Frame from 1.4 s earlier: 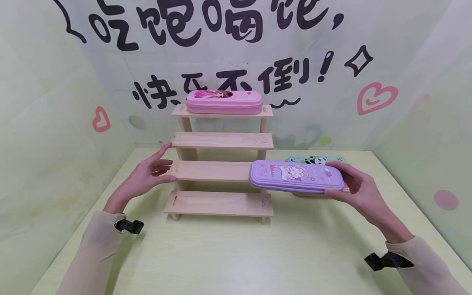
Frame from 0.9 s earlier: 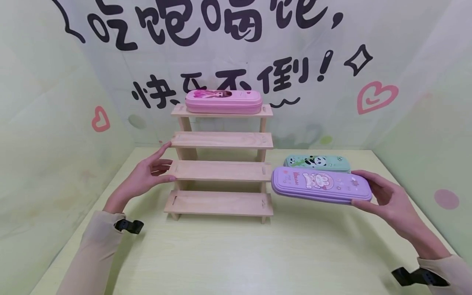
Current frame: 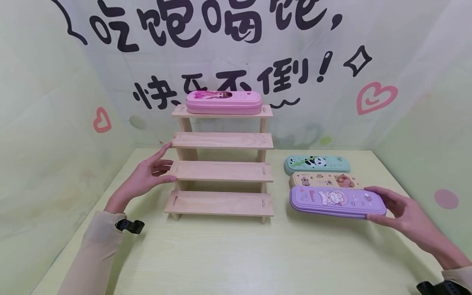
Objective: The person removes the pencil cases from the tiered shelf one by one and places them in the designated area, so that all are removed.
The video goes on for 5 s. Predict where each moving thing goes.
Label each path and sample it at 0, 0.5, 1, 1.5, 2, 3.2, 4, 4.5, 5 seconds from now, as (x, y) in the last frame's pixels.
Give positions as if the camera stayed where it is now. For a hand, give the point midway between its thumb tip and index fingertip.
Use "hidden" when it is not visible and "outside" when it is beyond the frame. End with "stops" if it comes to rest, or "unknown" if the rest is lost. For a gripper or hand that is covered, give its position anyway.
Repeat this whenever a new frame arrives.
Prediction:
right hand: (370, 204) (371, 207) (368, 207) (367, 207) (366, 207) (369, 203) (325, 183) (297, 170) (281, 145)

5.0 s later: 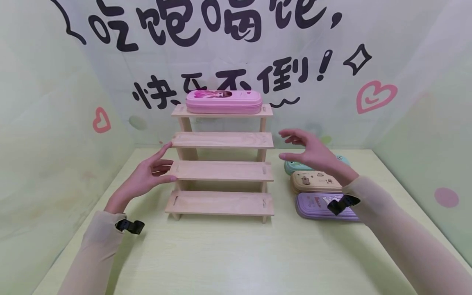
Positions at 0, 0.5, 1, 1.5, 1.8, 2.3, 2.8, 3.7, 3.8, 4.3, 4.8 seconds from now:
pink pencil case with girl picture: (224, 101) (224, 101) (224, 101) (224, 101) (224, 101) (227, 101) (227, 102) (229, 103) (230, 103) (235, 110) (242, 124)
right hand: (281, 144) (272, 118) (265, 102) (257, 97) (250, 95) (251, 98) (251, 99) (254, 102) (255, 102) (261, 110) (271, 123)

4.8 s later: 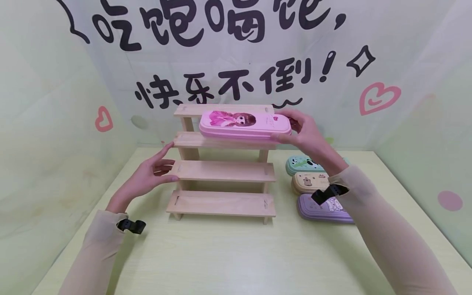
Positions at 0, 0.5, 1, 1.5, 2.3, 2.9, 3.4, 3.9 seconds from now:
pink pencil case with girl picture: (245, 125) (255, 146) (272, 167) (294, 188) (329, 215) (344, 231) (351, 236) (352, 235)
right hand: (274, 124) (285, 144) (304, 169) (326, 190) (361, 217) (378, 232) (386, 236) (386, 237)

